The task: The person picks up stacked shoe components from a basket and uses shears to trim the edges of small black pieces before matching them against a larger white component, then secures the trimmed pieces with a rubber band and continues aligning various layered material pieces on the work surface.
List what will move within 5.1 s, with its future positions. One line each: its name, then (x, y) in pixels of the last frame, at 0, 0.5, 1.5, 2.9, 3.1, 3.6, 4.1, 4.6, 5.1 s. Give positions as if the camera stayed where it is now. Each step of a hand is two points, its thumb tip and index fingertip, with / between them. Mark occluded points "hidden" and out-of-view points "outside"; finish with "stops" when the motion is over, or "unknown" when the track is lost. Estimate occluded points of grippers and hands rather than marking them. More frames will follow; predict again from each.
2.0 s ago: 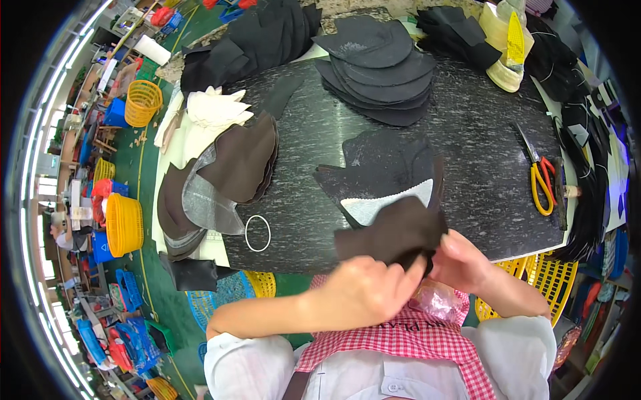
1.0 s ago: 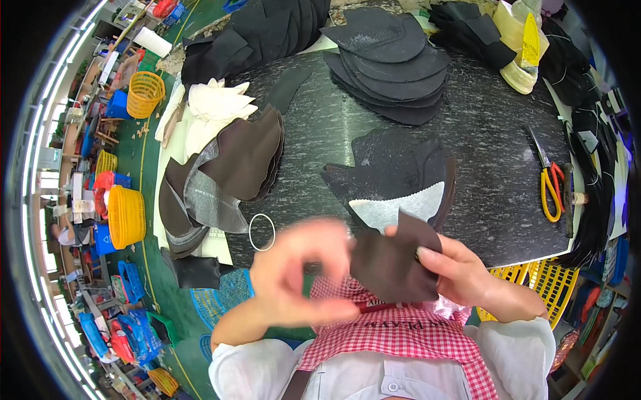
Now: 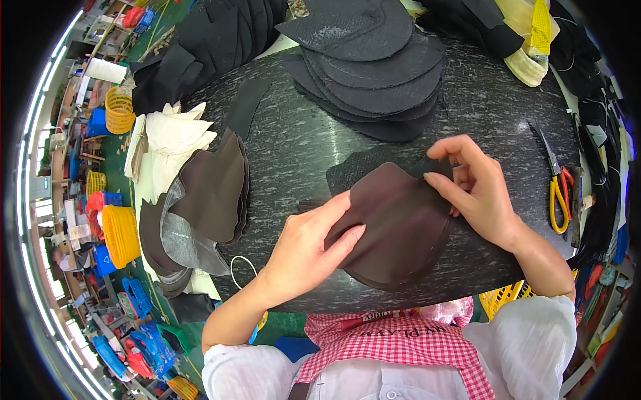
brown fabric shoe piece: (393, 225) (394, 226) (368, 239) (390, 280) stops
black fabric shoe piece: (351, 26) (351, 26) (351, 26) (351, 16) (347, 18) (349, 197) (369, 205) stops
white serrated toe reinforcement: (178, 135) (178, 135) (178, 135) (178, 135) (178, 135) (181, 124) (146, 188) (300, 296) (252, 389)
left hand: (357, 232)/(359, 196) (359, 230)/(362, 192) (330, 213)/(330, 171) (386, 166)/(370, 100) (397, 121)/(383, 68) (203, 130)/(201, 118) (166, 179)/(150, 156) (364, 311)/(337, 293) (234, 350)/(272, 345)
right hand: (433, 183)/(437, 158) (429, 181)/(433, 156) (389, 239)/(359, 217) (374, 49)/(362, 28) (385, 32)/(379, 23) (338, 228)/(345, 211) (176, 162)/(189, 174) (351, 306)/(371, 303) (419, 320)/(425, 297)

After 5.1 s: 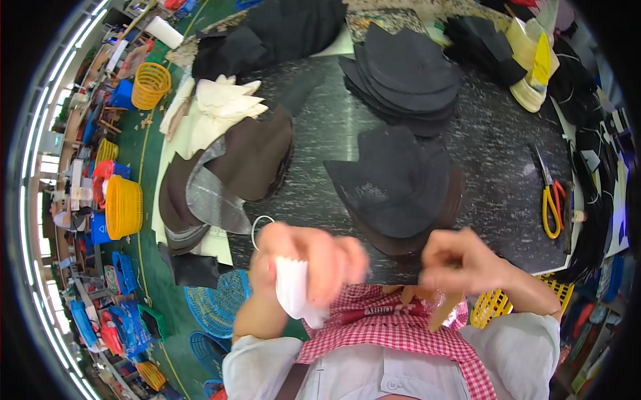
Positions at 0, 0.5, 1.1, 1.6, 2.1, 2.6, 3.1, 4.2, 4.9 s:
brown fabric shoe piece: (252, 156) (252, 156) (252, 156) (255, 153) (456, 182) (458, 186) (456, 201) (437, 207) (405, 224)
white serrated toe reinforcement: (295, 288) (403, 212) (383, 215) (379, 222) stops
clear plastic backing film: hidden hidden hidden hidden (462, 173) (474, 176) hidden (468, 183) (471, 199)
left hand: (268, 268)/(302, 275) (374, 214)/(371, 186) (308, 192)/(304, 174) (255, 170)/(251, 164) (407, 240)/(422, 206) (418, 218)/(430, 205) (397, 187)/(392, 131) (418, 192)/(425, 145) (359, 189)/(373, 197)
right hand: (429, 286)/(432, 271) (432, 200)/(442, 198) (412, 276)/(399, 222) (416, 268)/(406, 230) (417, 228)/(423, 214) (436, 227)/(433, 223) (482, 207)/(477, 215) (463, 209)/(467, 225) (510, 169)/(507, 169)

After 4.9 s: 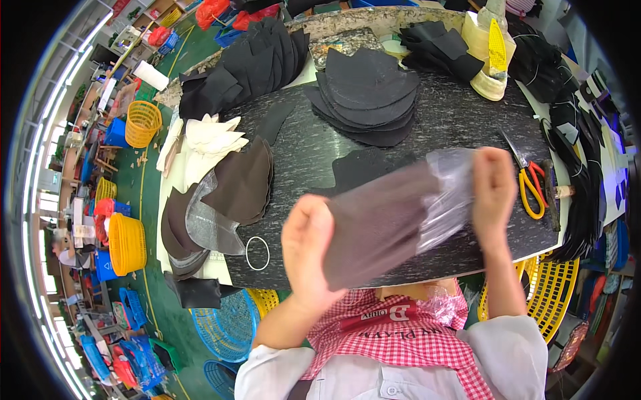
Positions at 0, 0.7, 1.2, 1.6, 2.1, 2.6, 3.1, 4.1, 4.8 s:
brown fabric shoe piece: (379, 225) (394, 264) (386, 211) (396, 247) (394, 252) (398, 252) (388, 210) (374, 201) (379, 199)
left hand: (330, 197)/(344, 203) (366, 266)/(363, 226) (352, 211)/(353, 185) (360, 275)/(377, 266) (371, 267)/(386, 262) (367, 268)/(381, 239) (351, 215)/(358, 191) (339, 208)/(341, 173) (361, 254)/(367, 207)
right hand: (482, 160)/(479, 161) (423, 249)/(388, 250) (419, 182)/(414, 151) (422, 188)/(422, 180) (453, 167)/(452, 168) (440, 253)/(429, 240) (418, 187)/(413, 159) (384, 233)/(372, 218) (413, 254)/(395, 224)

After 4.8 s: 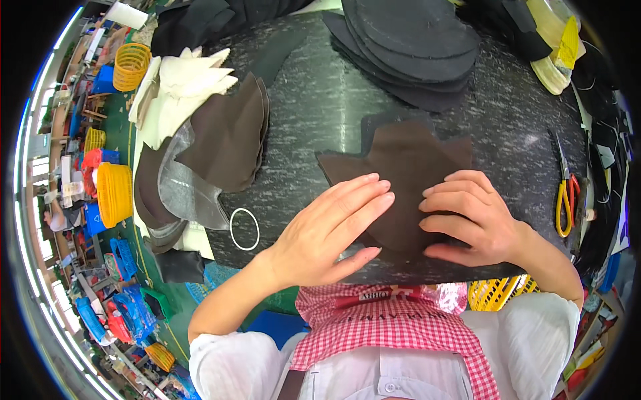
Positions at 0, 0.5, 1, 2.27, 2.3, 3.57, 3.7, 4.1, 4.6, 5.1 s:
brown fabric shoe piece: (406, 180) (414, 173) (412, 165) (415, 188) (415, 188) (406, 177) (406, 177) (412, 167) (398, 159) (403, 167)
left hand: (371, 244)/(390, 192) (395, 249)/(409, 212) (404, 228)/(403, 206) (376, 264)/(407, 194) (375, 264)/(404, 188) (368, 231)/(385, 192) (379, 213)/(385, 190) (385, 181)/(391, 169) (384, 170)/(394, 155) (378, 190)/(390, 170)
right hand: (432, 252)/(421, 217) (436, 233)/(437, 228) (436, 202)/(436, 196) (456, 257)/(461, 247) (443, 247)/(446, 235) (432, 198)/(435, 199) (435, 190)/(437, 187) (416, 212)/(430, 184) (405, 204)/(409, 186) (435, 213)/(439, 208)

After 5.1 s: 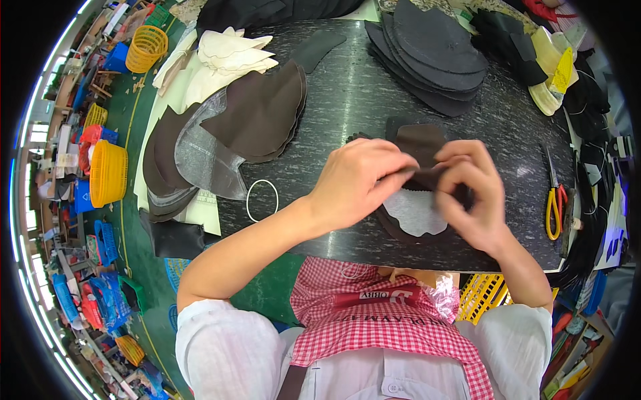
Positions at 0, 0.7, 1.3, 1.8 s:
brown fabric shoe piece: (421, 155) (429, 181) stops
black fabric shoe piece: (438, 38) (438, 38) (465, 9) (419, 154)
left hand: (395, 177)/(406, 161) (371, 247)/(412, 220) (440, 123)/(443, 75) (235, 53)/(243, 38)
right hand: (445, 199)/(449, 194) (471, 151)/(472, 132) (505, 30)/(497, 20) (449, 203)/(445, 185)

